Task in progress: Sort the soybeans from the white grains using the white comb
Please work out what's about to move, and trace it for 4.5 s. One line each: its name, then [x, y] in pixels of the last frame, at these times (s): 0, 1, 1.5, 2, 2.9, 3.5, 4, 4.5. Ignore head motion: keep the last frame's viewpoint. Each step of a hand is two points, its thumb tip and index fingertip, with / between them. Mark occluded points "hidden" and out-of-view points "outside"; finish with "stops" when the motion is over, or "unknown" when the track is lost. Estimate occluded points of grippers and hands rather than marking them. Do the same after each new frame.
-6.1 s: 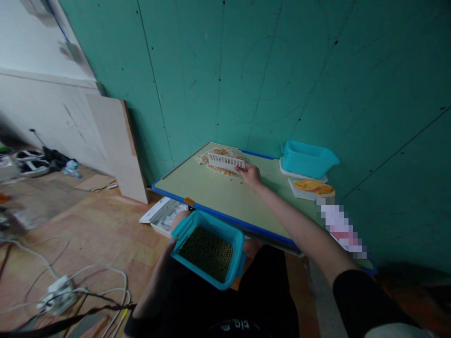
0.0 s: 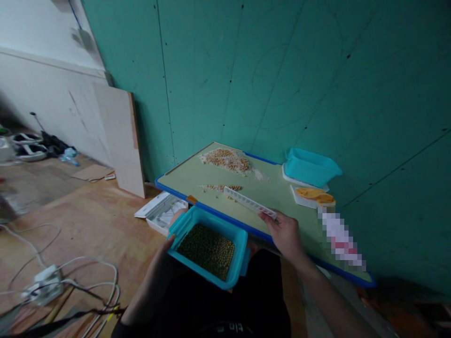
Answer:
white slotted plastic comb: [249, 202] [218, 182] [217, 179] [210, 186] [227, 184] [227, 183] [222, 184] [219, 186]
small batch of soybeans: [225, 188] [209, 189] [209, 189] [209, 189] [209, 189] [210, 189] [211, 193] hidden
right hand: [260, 211]/[256, 210] [226, 189]/[225, 191] [225, 187]/[224, 191] [220, 193]/[218, 193] [235, 191]/[234, 193] [236, 189]/[235, 192] [231, 191]/[230, 193] [228, 194]/[227, 193]

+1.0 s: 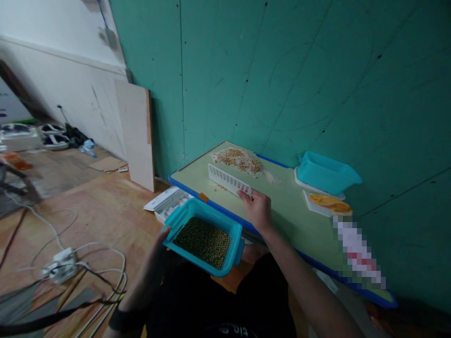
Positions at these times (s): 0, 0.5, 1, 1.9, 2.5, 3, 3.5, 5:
white slotted plastic comb: [230, 181] [229, 179] [223, 185] [239, 184] [239, 183] [234, 184] [231, 186] [237, 204]
small batch of soybeans: [221, 188] [221, 188] [221, 188] [221, 188] [222, 188] [223, 192] hidden [234, 188]
left hand: [173, 229]/[181, 225] [169, 231]/[168, 226] [173, 231]/[177, 226] [174, 229]/[175, 225] [173, 228]/[177, 224] [174, 230]/[182, 224] [174, 229]/[178, 225] [178, 227]/[189, 226]
right hand: [238, 189]/[236, 191] [237, 187]/[235, 191] [232, 193]/[230, 193] [247, 192]/[246, 194] [248, 190]/[246, 193] [243, 192]/[241, 193] [241, 194]/[239, 193] [247, 213]/[244, 211]

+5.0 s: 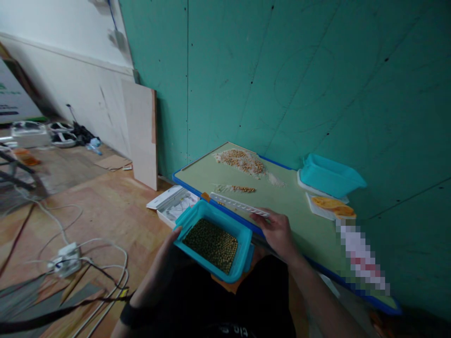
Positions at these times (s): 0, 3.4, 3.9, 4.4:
white slotted plastic comb: [240, 205] [237, 180] stops
small batch of soybeans: [237, 189] [225, 190] stops
right hand: [250, 213]/[247, 212] [241, 189]/[243, 200] stops

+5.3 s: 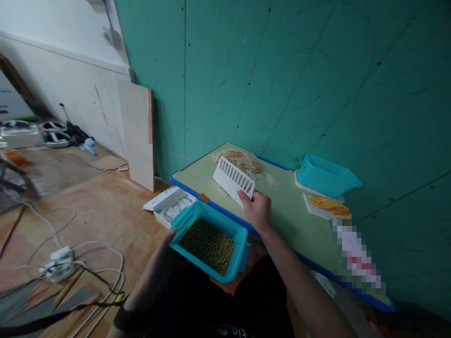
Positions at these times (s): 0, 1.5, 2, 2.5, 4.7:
white slotted plastic comb: [234, 181] [217, 184] [237, 183] [242, 182] [223, 189]
teal plastic tub of beans: [209, 241] [199, 236] [202, 236] [208, 242] [203, 238]
left hand: [179, 229]/[189, 228] [167, 228]/[177, 224] [171, 228]/[177, 224] [178, 230]/[188, 225] [172, 227]/[185, 225]
right hand: [238, 189]/[241, 202] [225, 192]/[226, 202] [245, 192]/[244, 196] [248, 187]/[250, 196] [231, 198]/[230, 202]

